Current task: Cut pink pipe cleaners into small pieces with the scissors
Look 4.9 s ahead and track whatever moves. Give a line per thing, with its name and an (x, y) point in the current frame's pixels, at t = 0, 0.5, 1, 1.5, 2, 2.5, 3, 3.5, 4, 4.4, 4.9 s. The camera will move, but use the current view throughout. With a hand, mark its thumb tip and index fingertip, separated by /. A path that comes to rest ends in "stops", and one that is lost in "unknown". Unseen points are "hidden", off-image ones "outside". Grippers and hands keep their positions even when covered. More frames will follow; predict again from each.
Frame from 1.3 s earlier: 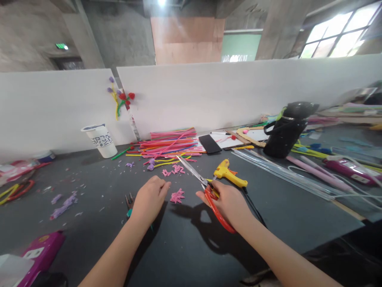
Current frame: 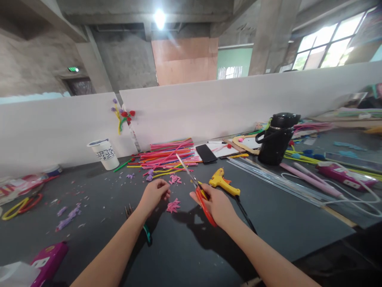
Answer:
red and yellow handled scissors: (196, 185) (189, 189) (199, 185) (187, 198) (188, 199) (189, 201) (185, 203) (184, 203) (184, 203) (184, 203) (196, 191)
small pink pipe cleaner piece: (168, 192) (179, 207) (180, 202) (180, 206) (163, 188) (157, 185) (154, 184) (153, 184) (152, 185) (154, 184) (182, 204)
left hand: (169, 185)/(171, 188) (181, 205)/(177, 200) (182, 205)/(178, 201) (186, 208)/(186, 211) (166, 192)/(165, 193) (158, 188)/(159, 188) (156, 187)/(157, 187) (156, 187)/(156, 187) (156, 187)/(156, 186) (156, 186)/(157, 186) (182, 205)/(184, 210)
right hand: (192, 194)/(200, 198) (182, 201)/(184, 203) (188, 196)/(190, 197) (186, 209)/(189, 208) (187, 213)/(189, 208) (188, 215)/(194, 209) (185, 216)/(193, 212) (185, 215)/(193, 213) (183, 216)/(193, 214) (183, 214)/(195, 213) (186, 203)/(189, 207)

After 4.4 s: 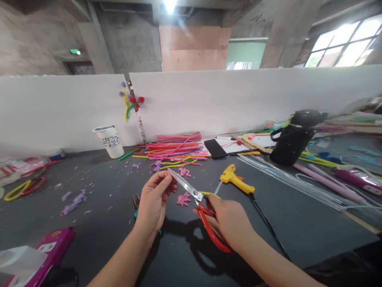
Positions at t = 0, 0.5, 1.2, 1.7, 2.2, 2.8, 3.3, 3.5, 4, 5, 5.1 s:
red and yellow handled scissors: (198, 196) (212, 185) (208, 189) (206, 191) (200, 197) (200, 198) (203, 197) (206, 195) (210, 190) (206, 190) (206, 189)
small pink pipe cleaner piece: (170, 175) (199, 198) (201, 203) (188, 188) (172, 175) (173, 176) (174, 177) (176, 178) (200, 204) (197, 199) (193, 193)
left hand: (172, 177)/(172, 176) (200, 198)/(201, 204) (200, 205)/(200, 205) (190, 191)/(190, 193) (176, 180)/(177, 182) (177, 179)/(177, 182) (176, 179)/(175, 181) (180, 181)/(181, 183) (202, 208)/(204, 211) (198, 202)/(199, 203) (195, 195)/(194, 197)
right hand: (197, 208)/(208, 208) (202, 197)/(204, 201) (202, 203)/(206, 204) (200, 204)/(206, 203) (197, 212)/(206, 204) (199, 212)/(207, 208) (201, 209)/(210, 210) (201, 206)/(210, 207) (200, 203)/(203, 203) (201, 200)/(204, 202) (199, 200)/(203, 201)

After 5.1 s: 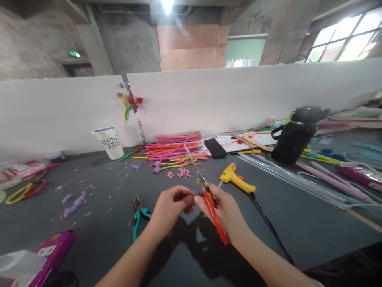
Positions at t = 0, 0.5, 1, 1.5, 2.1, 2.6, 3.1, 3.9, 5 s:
red and yellow handled scissors: (205, 190) (199, 196) (198, 196) (198, 196) (199, 196) (210, 189) (206, 188) (202, 194) (198, 197)
small pink pipe cleaner piece: (193, 194) (171, 176) (170, 175) (170, 176) (170, 177) (195, 197) (199, 206) (175, 179) (170, 176)
left hand: (194, 196)/(194, 198) (175, 181)/(175, 183) (173, 180)/(174, 184) (174, 180)/(174, 183) (174, 180)/(174, 181) (198, 200)/(198, 203) (201, 209)/(202, 211) (178, 183)/(178, 184) (175, 181)/(175, 181)
right hand: (199, 201)/(203, 201) (197, 211)/(205, 204) (199, 207)/(207, 205) (198, 208)/(207, 207) (199, 207)/(209, 208) (202, 198)/(204, 204) (199, 202)/(201, 204) (197, 207)/(205, 203) (198, 209)/(205, 207)

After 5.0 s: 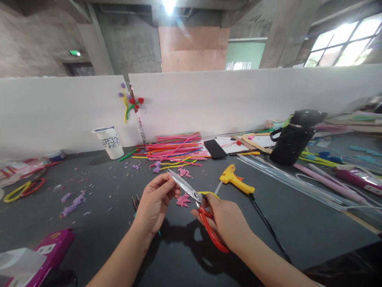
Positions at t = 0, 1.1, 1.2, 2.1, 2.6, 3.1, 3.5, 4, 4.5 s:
red and yellow handled scissors: (198, 197) (210, 182) (211, 182) (204, 193) (198, 198) (198, 198) (200, 198) (210, 183) (208, 183)
small pink pipe cleaner piece: (171, 176) (200, 206) (198, 205) (184, 185) (173, 176) (172, 176) (172, 176) (196, 199) (199, 205)
left hand: (175, 180)/(176, 181) (201, 207)/(202, 215) (199, 202)/(202, 210) (186, 188)/(186, 190) (178, 182)/(177, 184) (176, 181)/(177, 183) (176, 181)/(177, 181) (194, 202)/(196, 205) (201, 204)/(202, 210)
right hand: (198, 209)/(204, 208) (201, 196)/(203, 204) (201, 196)/(202, 201) (197, 205)/(205, 202) (195, 214)/(204, 208) (194, 211)/(204, 209) (197, 208)/(207, 210) (198, 196)/(201, 199) (200, 197)/(200, 199)

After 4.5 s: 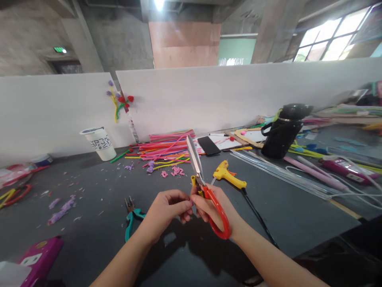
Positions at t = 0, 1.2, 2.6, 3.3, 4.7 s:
red and yellow handled scissors: (200, 180) (190, 195) stops
small pink pipe cleaner piece: (191, 203) (162, 175) stops
left hand: (193, 202)/(194, 208) (168, 182)/(168, 184) (164, 179)/(165, 179) stops
right hand: (191, 195)/(192, 197) (186, 208)/(195, 203) (192, 208)/(203, 206) stops

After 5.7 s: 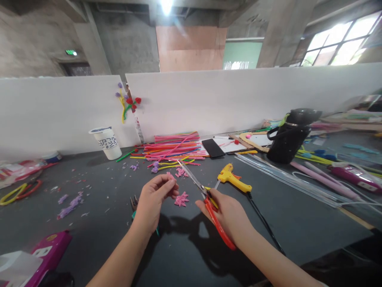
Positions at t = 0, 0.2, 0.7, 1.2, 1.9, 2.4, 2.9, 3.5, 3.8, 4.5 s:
red and yellow handled scissors: (204, 193) (205, 189) (206, 184) (203, 182) (207, 180) (197, 174) (195, 184) (199, 187) (201, 192) (197, 194)
small pink pipe cleaner piece: (172, 179) (173, 181) (175, 194) (175, 194) hidden hidden hidden hidden hidden hidden
small pink pipe cleaner piece: hidden (170, 174) (170, 174) (171, 175) (174, 181) (186, 188) (191, 196) (172, 175) stops
left hand: (175, 181)/(175, 182) (175, 184)/(175, 186) (168, 187)/(169, 192) (168, 177)/(169, 181) (175, 183)/(174, 181) (188, 190)/(187, 191) (191, 199)/(191, 198) (178, 181)/(178, 183) (174, 179)/(175, 181) (172, 180)/(172, 181)
right hand: (198, 202)/(207, 204) (198, 198)/(209, 204) (201, 193)/(210, 196) (208, 193)/(209, 190) (204, 190)/(213, 195) (189, 186)/(195, 187) (195, 198)/(197, 196) (199, 205)/(202, 197) (203, 208)/(207, 201) (197, 210)/(209, 204)

